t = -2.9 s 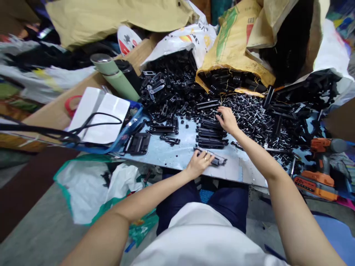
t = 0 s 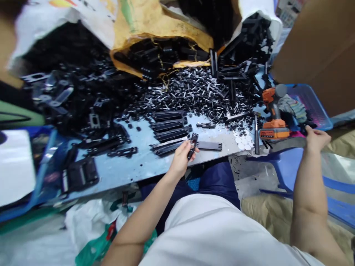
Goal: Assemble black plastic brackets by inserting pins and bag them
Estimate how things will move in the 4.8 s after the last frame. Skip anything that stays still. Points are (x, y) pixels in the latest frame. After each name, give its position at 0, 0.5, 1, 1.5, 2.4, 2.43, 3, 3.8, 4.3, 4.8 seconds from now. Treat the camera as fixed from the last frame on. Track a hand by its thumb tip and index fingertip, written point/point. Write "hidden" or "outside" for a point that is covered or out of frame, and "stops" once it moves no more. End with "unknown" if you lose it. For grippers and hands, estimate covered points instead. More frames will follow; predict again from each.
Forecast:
blue plastic basket holding gloves: (304, 108) (288, 106) stops
long black plastic hinge plate: (210, 146) (202, 145) (200, 141) (203, 138) (197, 146) (196, 146) (187, 143) (185, 143) (188, 155) (192, 152)
short black plastic link arm: (192, 146) (188, 150) (187, 154) (187, 153) (188, 150) (188, 150) (183, 148) (178, 144) hidden hidden
thin metal rod tool: (239, 116) (239, 116) (239, 116) (239, 116) (239, 116) (239, 116) (239, 116) (239, 116) (235, 113) (206, 153)
left hand: (193, 142)/(193, 145) (187, 146)/(189, 147) (188, 155)/(190, 150) (201, 158)/(199, 144) (191, 151)/(193, 144) (191, 150)/(193, 144) (185, 147)/(187, 137) (179, 142)/(182, 133) (191, 156)/(199, 151) (198, 157)/(195, 145)
right hand: (309, 122)/(309, 123) (212, 143)/(211, 135) (201, 143)/(198, 137) (204, 143)/(201, 136) (198, 150)/(190, 139) (198, 150)/(190, 139) (191, 151)/(188, 133) (186, 149)/(185, 131) (234, 116)/(231, 116) (203, 158)/(206, 154)

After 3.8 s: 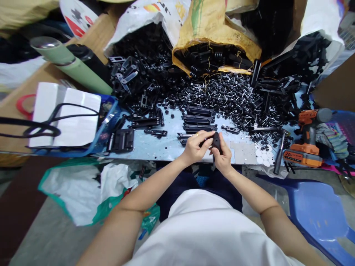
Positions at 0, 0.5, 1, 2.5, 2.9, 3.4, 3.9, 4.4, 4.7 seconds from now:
long black plastic hinge plate: (216, 142) (210, 154) (214, 152) (214, 150) (214, 150) (214, 150) (219, 152) (221, 154) (222, 155)
short black plastic link arm: (206, 141) hidden hidden (204, 156) (204, 156) (204, 156) hidden hidden hidden
thin metal rod tool: (266, 129) (264, 127) (225, 158) (236, 159) (236, 159) (236, 159) (236, 159) hidden hidden
left hand: (210, 140)/(213, 133) (211, 156)/(219, 153) (216, 158)/(216, 147) (205, 138)/(201, 138) (202, 145)/(202, 143) (198, 149)/(200, 141) (211, 154)/(214, 149) (217, 163)/(221, 151) (222, 162)/(221, 148)
right hand: (211, 147)/(214, 131) (261, 130)/(258, 129) (221, 161)/(224, 158) (242, 128)/(239, 125) (237, 126)/(234, 123) (226, 121)/(224, 118) (226, 152)/(223, 149) (226, 162)/(222, 152) (227, 161)/(222, 152)

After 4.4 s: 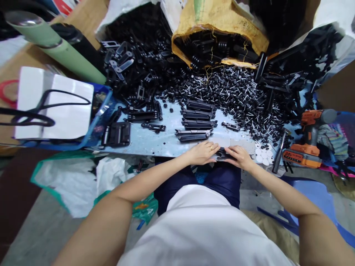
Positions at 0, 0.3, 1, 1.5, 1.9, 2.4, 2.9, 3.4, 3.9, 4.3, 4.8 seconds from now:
orange and grey cordless drill: (310, 138) (310, 138) (310, 138) (310, 138) (316, 137) (327, 135) (228, 83) (207, 75) (202, 86) (205, 99) (196, 109)
long black plastic hinge plate: (221, 152) (222, 153) (223, 185) (210, 155) (194, 148) (198, 147) (198, 147) (198, 147) (198, 147) hidden hidden
left hand: (216, 161)/(221, 149) (222, 160)/(221, 146) (215, 173)/(210, 170) (209, 167)/(210, 147) (184, 135)/(185, 126) (216, 117)/(206, 106) (220, 120)/(210, 107) (221, 121)/(210, 106) (219, 120)/(210, 108) (218, 139)/(210, 124) (218, 138)/(208, 123)
right hand: (225, 160)/(222, 150) (227, 159)/(222, 149) (237, 188)/(236, 176) (253, 136)/(262, 126) unknown

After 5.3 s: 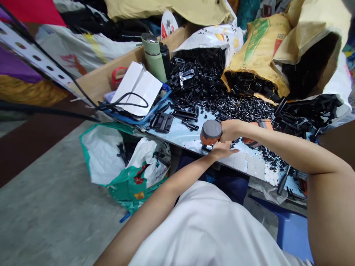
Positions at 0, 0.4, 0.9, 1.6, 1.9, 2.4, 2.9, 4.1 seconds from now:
orange and grey cordless drill: (229, 133) (268, 116) (270, 118) (268, 128) (268, 132) (265, 141) (275, 166) (314, 175)
left hand: (239, 150)/(234, 136) (224, 157)/(226, 142) (227, 157)/(227, 142) (226, 156)/(226, 141) (227, 156)/(226, 141) (226, 156)/(227, 141) (225, 156)/(225, 142) (224, 157)/(223, 144)
right hand: (223, 141)/(223, 139) (250, 123)/(252, 122) (255, 125)/(257, 123) (256, 138)/(255, 137) (255, 141)/(255, 139) (252, 148)/(251, 144) (258, 172)/(254, 164) (299, 163)/(302, 165)

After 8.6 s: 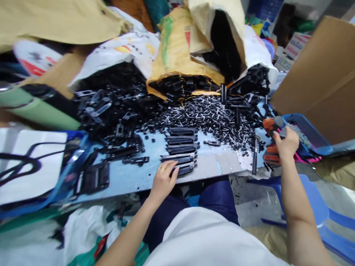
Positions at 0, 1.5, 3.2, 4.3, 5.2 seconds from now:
green and white woven sack: (83, 233) (83, 233) outside outside outside
bunch of black plastic brackets: (181, 150) (168, 184) outside outside hidden
flat black rectangular plastic base: (95, 178) (95, 178) (95, 178) (95, 178) (89, 172)
left hand: (176, 168)/(178, 162) (156, 191)/(158, 181) outside unknown
right hand: (270, 132)/(279, 128) (161, 179)/(160, 163) unknown

